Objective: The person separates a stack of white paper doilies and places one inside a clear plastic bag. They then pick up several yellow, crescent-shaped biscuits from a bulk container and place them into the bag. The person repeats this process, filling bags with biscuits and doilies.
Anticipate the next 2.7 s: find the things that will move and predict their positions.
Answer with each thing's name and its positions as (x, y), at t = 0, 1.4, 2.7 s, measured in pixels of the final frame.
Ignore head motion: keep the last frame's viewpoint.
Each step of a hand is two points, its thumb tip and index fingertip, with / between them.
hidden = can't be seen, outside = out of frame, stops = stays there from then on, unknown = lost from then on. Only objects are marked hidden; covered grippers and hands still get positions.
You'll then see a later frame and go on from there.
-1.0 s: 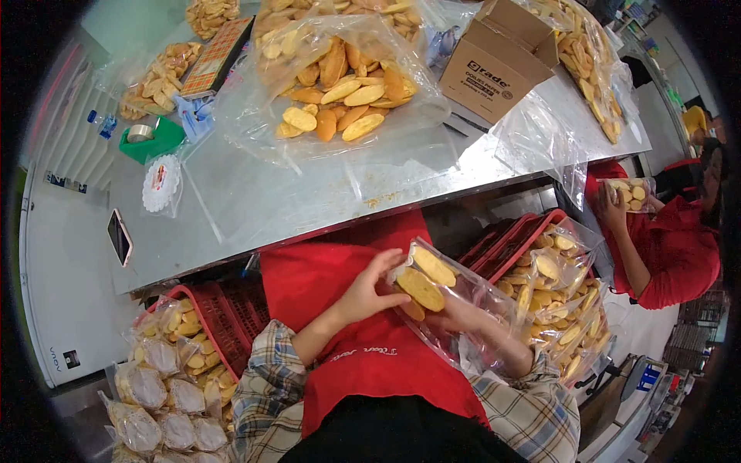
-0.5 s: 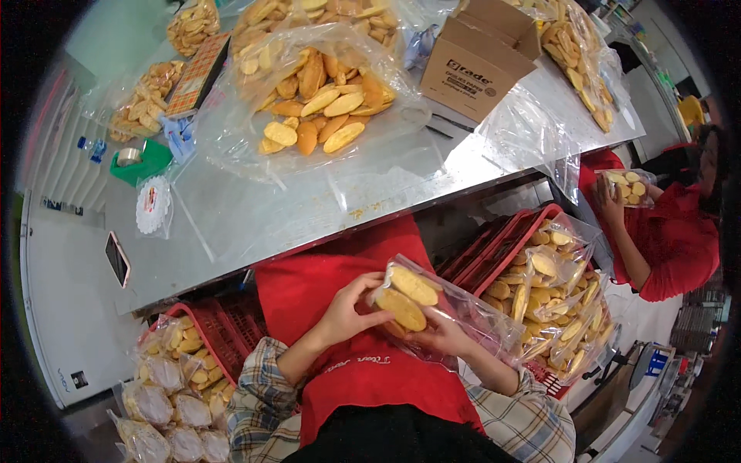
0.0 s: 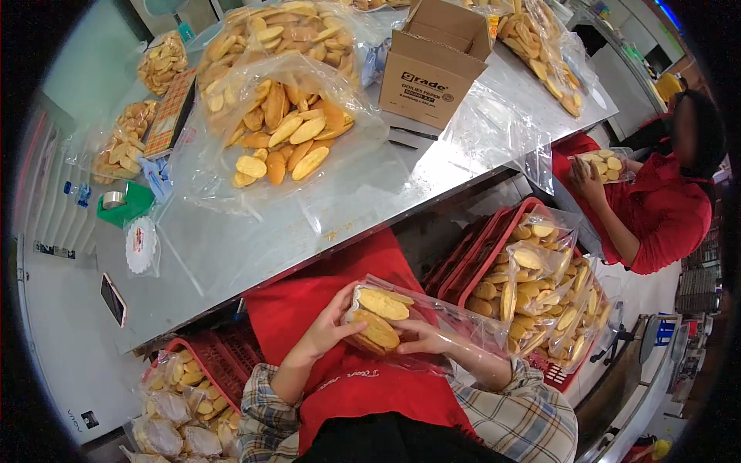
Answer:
clear plastic bag with yellow biscuits and a doily: (412, 326) (406, 323) (393, 310)
left hand: (367, 324)/(356, 281) (358, 321)/(347, 283) (346, 307)/(344, 271)
right hand: (394, 349)/(377, 324) (383, 343)/(367, 311) (400, 311)/(394, 288)

